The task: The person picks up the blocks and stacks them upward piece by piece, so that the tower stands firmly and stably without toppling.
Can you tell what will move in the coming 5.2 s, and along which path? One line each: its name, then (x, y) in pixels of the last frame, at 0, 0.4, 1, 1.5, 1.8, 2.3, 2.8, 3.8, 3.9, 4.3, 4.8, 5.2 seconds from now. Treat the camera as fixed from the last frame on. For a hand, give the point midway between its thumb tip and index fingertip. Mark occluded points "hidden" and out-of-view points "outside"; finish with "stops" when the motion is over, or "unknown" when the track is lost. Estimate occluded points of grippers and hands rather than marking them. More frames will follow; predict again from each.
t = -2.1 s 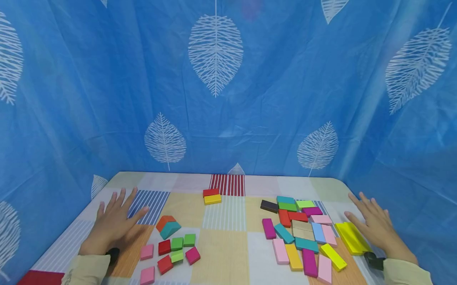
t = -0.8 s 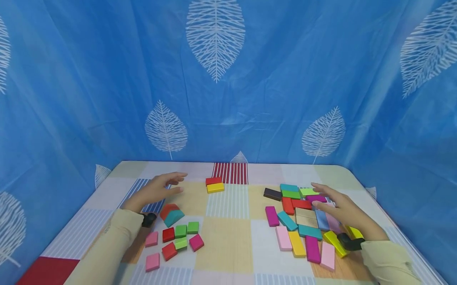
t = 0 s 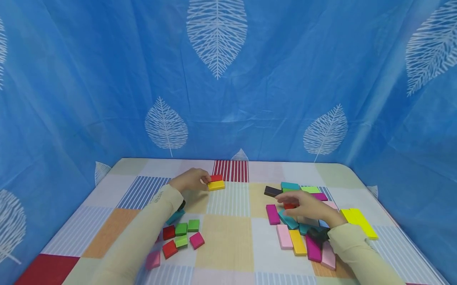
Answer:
golden yellow rectangular block: (216, 185) (217, 185) (222, 197) (221, 206) (219, 209) (219, 211) (220, 210) stops
magenta rectangular block: (273, 215) (273, 215) (272, 214) (257, 210) (244, 211) (231, 212) stops
left hand: (210, 187) (212, 189) (222, 198) (221, 210) (219, 212) (219, 215) (220, 215) (212, 182) (212, 181) (216, 183) (217, 186) (219, 185)
right hand: (281, 209) (277, 214) (276, 214) (262, 212) (249, 212) (236, 213) (235, 213) (267, 202) (274, 204) (288, 217) stops

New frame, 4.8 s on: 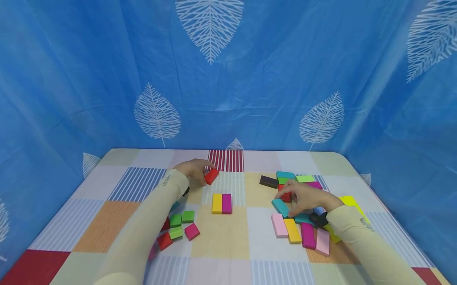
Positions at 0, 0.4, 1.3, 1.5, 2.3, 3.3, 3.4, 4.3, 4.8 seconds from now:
red rectangular block: (211, 176) (213, 176) (239, 202) stops
teal rectangular block: (281, 207) (280, 205) (254, 199) (250, 203) stops
pink rectangular block: (279, 226) (279, 226) (279, 226) (279, 226) (279, 226) (279, 226) (279, 226) (268, 215) (251, 189)
left hand: (212, 178) (214, 177) (237, 205) (235, 206) (217, 209) (221, 189) (220, 189) (217, 207) (217, 206)
right hand: (283, 210) (283, 207) (258, 200) (254, 204) (250, 207) (274, 209) (275, 214) (278, 217) (261, 191)

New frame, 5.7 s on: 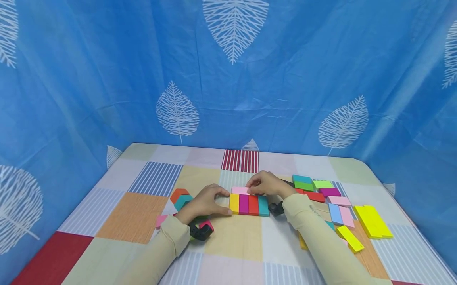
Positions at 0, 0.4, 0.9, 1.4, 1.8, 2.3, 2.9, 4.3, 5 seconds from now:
black rectangular block: (288, 183) (288, 183) (288, 183) (283, 184) (267, 187) (258, 190) stops
golden yellow rectangular block: (303, 242) (303, 242) (303, 242) (303, 242) (303, 242) (303, 242) (303, 242) (260, 230) (240, 218)
right hand: (248, 192) (247, 191) (281, 178) (289, 188) (274, 188) (265, 191) (276, 193) (271, 232) (252, 224)

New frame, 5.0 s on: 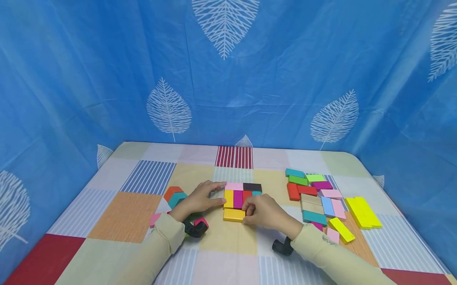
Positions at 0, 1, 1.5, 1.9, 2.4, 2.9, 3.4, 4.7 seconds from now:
magenta rectangular block: (317, 226) (317, 226) (317, 226) (309, 233) (273, 222) (257, 215) stops
right hand: (246, 220) (278, 198) (314, 216) (309, 230) (280, 227) (267, 220) (264, 218) (294, 196)

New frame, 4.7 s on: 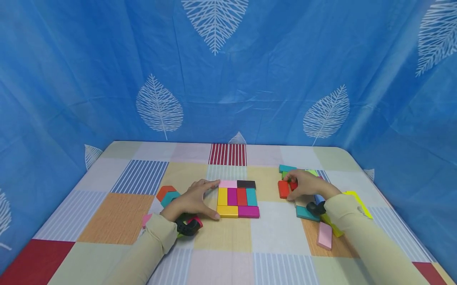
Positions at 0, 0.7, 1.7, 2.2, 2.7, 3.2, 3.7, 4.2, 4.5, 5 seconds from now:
red rectangular block: (283, 189) (263, 188) (233, 196) (229, 195) stops
pink rectangular block: (325, 236) (325, 236) (325, 236) (325, 236) (325, 236) (325, 236) (325, 236) (325, 234) (314, 235) (298, 224)
right hand: (287, 192) (266, 191) (235, 198) (231, 199) (243, 195) (288, 209) (324, 223) (323, 238) (315, 237) (298, 226)

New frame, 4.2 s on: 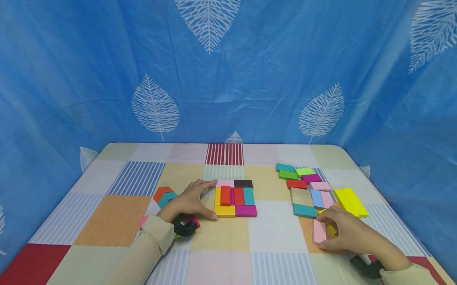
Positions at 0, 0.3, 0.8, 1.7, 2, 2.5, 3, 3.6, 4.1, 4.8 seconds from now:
pink rectangular block: (320, 231) (309, 232) (293, 222) (252, 195) (246, 193) stops
right hand: (320, 235) (311, 235) (295, 224) (255, 197) (249, 195) (246, 197) (270, 188) (332, 185) (362, 203) (368, 206)

